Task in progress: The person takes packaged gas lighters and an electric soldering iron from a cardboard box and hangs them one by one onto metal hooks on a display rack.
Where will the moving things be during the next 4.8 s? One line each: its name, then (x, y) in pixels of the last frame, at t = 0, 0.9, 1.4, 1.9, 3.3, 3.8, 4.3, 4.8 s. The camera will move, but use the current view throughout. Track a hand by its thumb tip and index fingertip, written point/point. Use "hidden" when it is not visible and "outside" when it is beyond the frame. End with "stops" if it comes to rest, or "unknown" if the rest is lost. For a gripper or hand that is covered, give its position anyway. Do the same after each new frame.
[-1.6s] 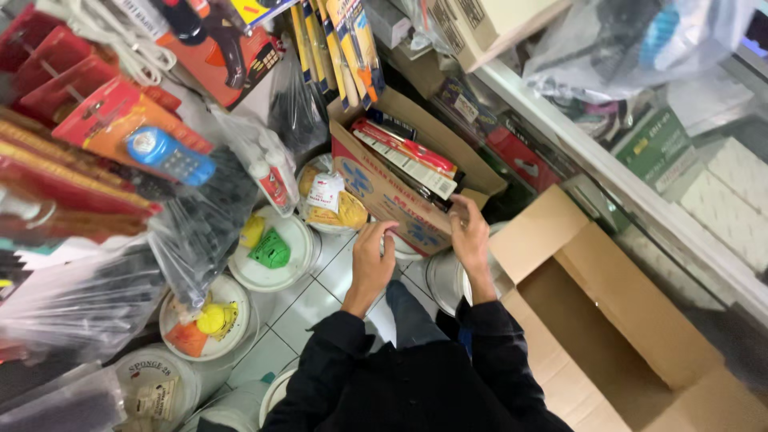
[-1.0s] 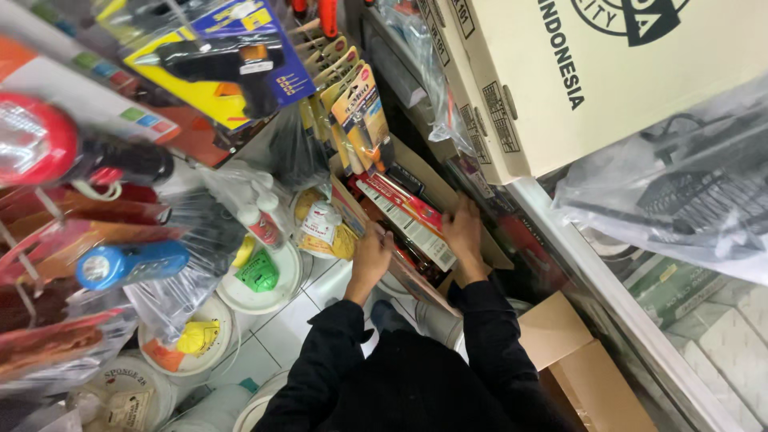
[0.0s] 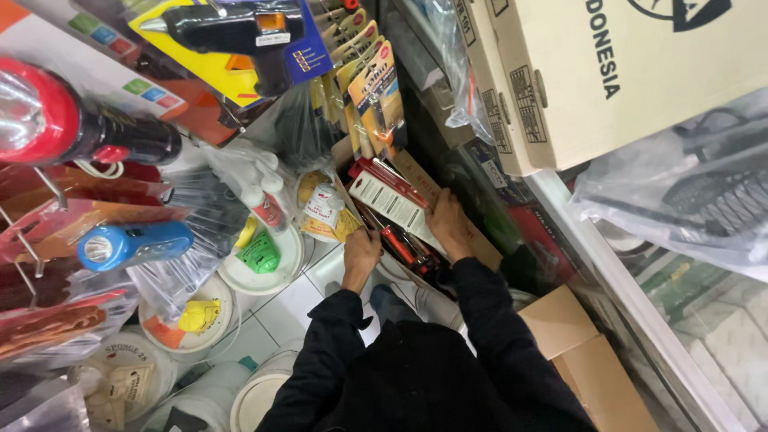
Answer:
open cardboard box of packaged tools: (406, 222) (390, 234) (382, 247) (386, 271) (312, 370) outside outside outside
left hand: (377, 227)/(374, 240) (363, 241)/(358, 252) (350, 260)/(350, 270) (356, 286)/(360, 296) (306, 409)/(323, 413) outside outside outside
right hand: (424, 200)/(440, 187) (422, 219)/(418, 209) (423, 230)/(424, 228) (435, 250)/(436, 244) (337, 328)/(338, 316) (273, 419)/(271, 410) outside outside

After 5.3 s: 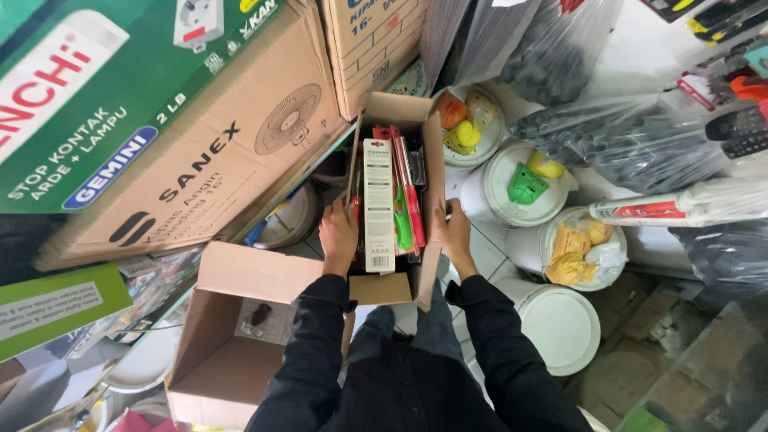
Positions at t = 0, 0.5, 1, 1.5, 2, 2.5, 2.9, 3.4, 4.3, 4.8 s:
red gas lighter pack: (407, 190) (407, 190) (407, 190) (409, 184) (430, 189) (427, 229) (461, 236) (537, 242) (649, 204) (650, 206)
red gas lighter pack: (378, 205) (378, 205) (378, 205) (378, 200) (374, 208) (418, 248) (461, 260) (561, 254) (691, 227) (683, 194)
green gas lighter pack: (402, 216) (402, 216) (402, 216) (396, 194) (398, 189) stops
left hand: (353, 204)/(343, 200) (335, 203)/(323, 205) (393, 206)/(374, 178) (379, 199)/(379, 189) (380, 207)/(372, 185) (442, 240)/(438, 216) (483, 254)/(483, 239) (583, 259)/(579, 245) (712, 243)/(709, 215) (714, 218)/(700, 182)
right hand: (434, 204)/(444, 205) (445, 196)/(444, 197) (422, 197)/(441, 173) (408, 205)/(417, 179) (441, 193)/(424, 190) (434, 276)/(463, 223) (478, 296)/(512, 252) (587, 281)/(592, 251) (746, 253)/outside outside/(759, 209)

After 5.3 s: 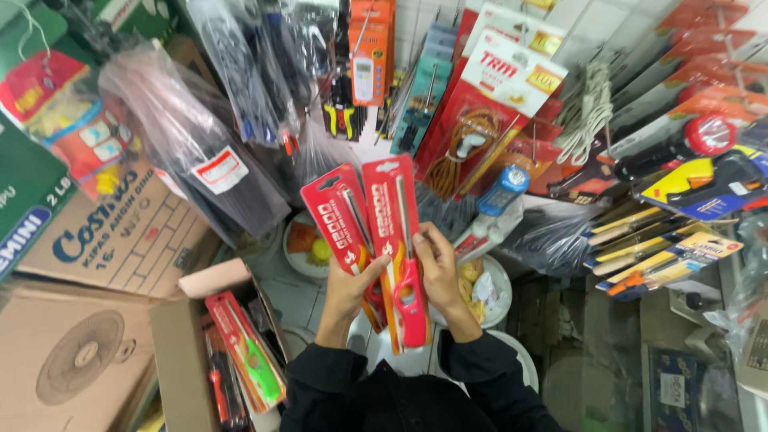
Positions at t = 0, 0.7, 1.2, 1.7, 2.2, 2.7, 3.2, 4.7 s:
red gas lighter pack: (400, 252) (417, 147) (431, 47) (434, 30) outside outside outside outside
red gas lighter pack: (349, 244) (342, 110) outside outside (305, 2) (339, 5) (345, 20) (324, 31)
left hand: (385, 260)/(375, 236) (398, 145)/(384, 101) (409, 21)/outside (353, 35)/outside (361, 42)/outside (385, 35)/outside (387, 46)/(385, 7) (362, 49)/(356, 15)
right hand: (417, 234)/(407, 235) (472, 51)/(453, 57) outside outside outside outside outside outside

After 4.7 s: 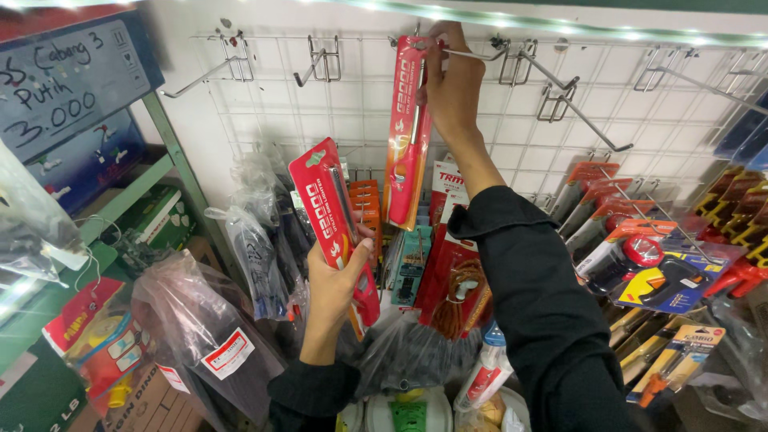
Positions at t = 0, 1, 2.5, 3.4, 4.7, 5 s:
red gas lighter pack: (410, 132) (407, 142) (412, 133) (409, 140) (414, 137) (404, 206)
red gas lighter pack: (337, 234) (334, 245) (375, 232) (371, 193) (368, 208) (360, 211)
left hand: (369, 242)/(361, 219) (363, 253)/(355, 232) (403, 241)/(405, 231) (401, 202)/(400, 181) (396, 218)/(396, 201) (388, 219)/(386, 196)
right hand: (428, 42)/(428, 40) (420, 66)/(423, 67) (424, 89)/(422, 67) (423, 93)/(417, 72) (428, 93)/(429, 62) (435, 127)/(452, 87)

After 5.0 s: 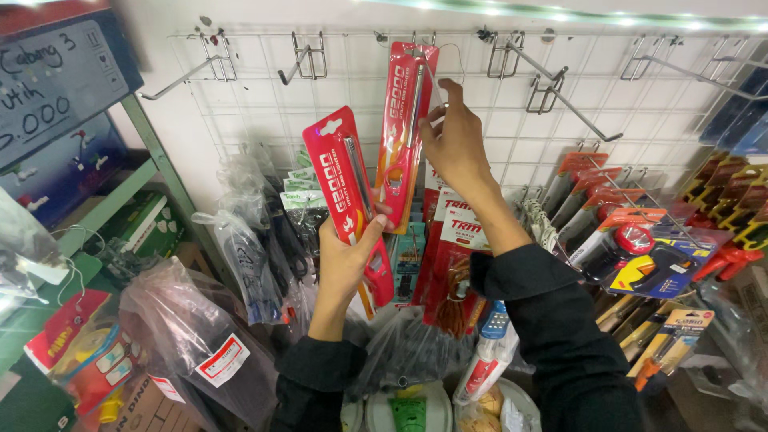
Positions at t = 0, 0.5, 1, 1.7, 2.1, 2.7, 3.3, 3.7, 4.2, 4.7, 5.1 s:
red gas lighter pack: (352, 210) (387, 253) (389, 339) (410, 375) (378, 364) (363, 353) (387, 330) (407, 299) (427, 243) (425, 241) (404, 183)
left hand: (381, 216)/(378, 194) (386, 234)/(400, 234) (385, 308)/(388, 305) (380, 345)/(362, 320) (341, 334)/(324, 329) (327, 344)/(311, 329) (377, 319)/(398, 305) (404, 274)/(399, 250) (419, 199)/(396, 120) (416, 192)/(419, 114) (403, 146)/(408, 89)
right hand: (425, 121)/(440, 81) (402, 218)/(398, 211) (406, 341)/(409, 311) (422, 378)/(377, 385) (445, 358)/(396, 370) (434, 403)/(419, 369) (413, 364)/(420, 328) (428, 255)/(418, 252) (458, 166)/(449, 159) (455, 168)/(471, 120) (439, 135)/(454, 95)

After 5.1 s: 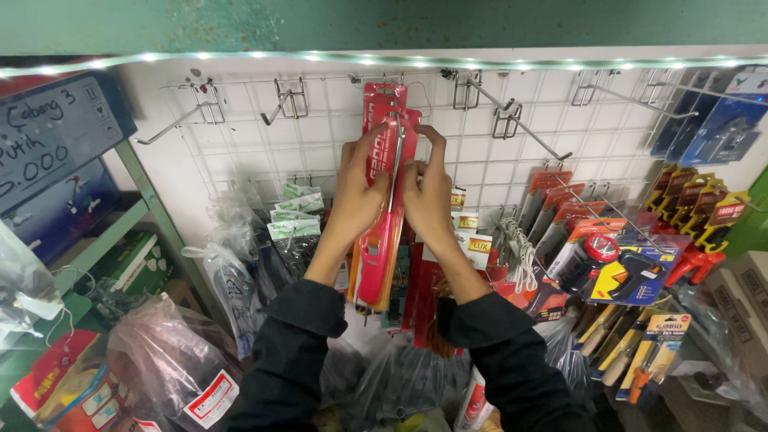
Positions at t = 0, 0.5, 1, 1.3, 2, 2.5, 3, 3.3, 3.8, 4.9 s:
red gas lighter pack: (384, 210) (383, 179) (384, 178) (384, 170) (390, 146) (385, 152) (387, 154) stops
left hand: (380, 176)/(381, 125) (381, 176)/(356, 122) (387, 186)/(377, 160) (387, 180)/(384, 151) (391, 155)/(383, 133) (381, 162)/(376, 140) (382, 162)/(379, 146) (384, 163)/(381, 146) (387, 165)/(381, 143) (385, 162)/(380, 135)
right hand: (413, 164)/(423, 128) (403, 151)/(420, 111) (390, 112)/(389, 102) (398, 102)/(393, 93) (414, 80)/(409, 68) (404, 82)/(398, 79) (399, 81)/(400, 85) (403, 74)/(399, 79) (403, 100)/(399, 93) (401, 66)/(405, 72)

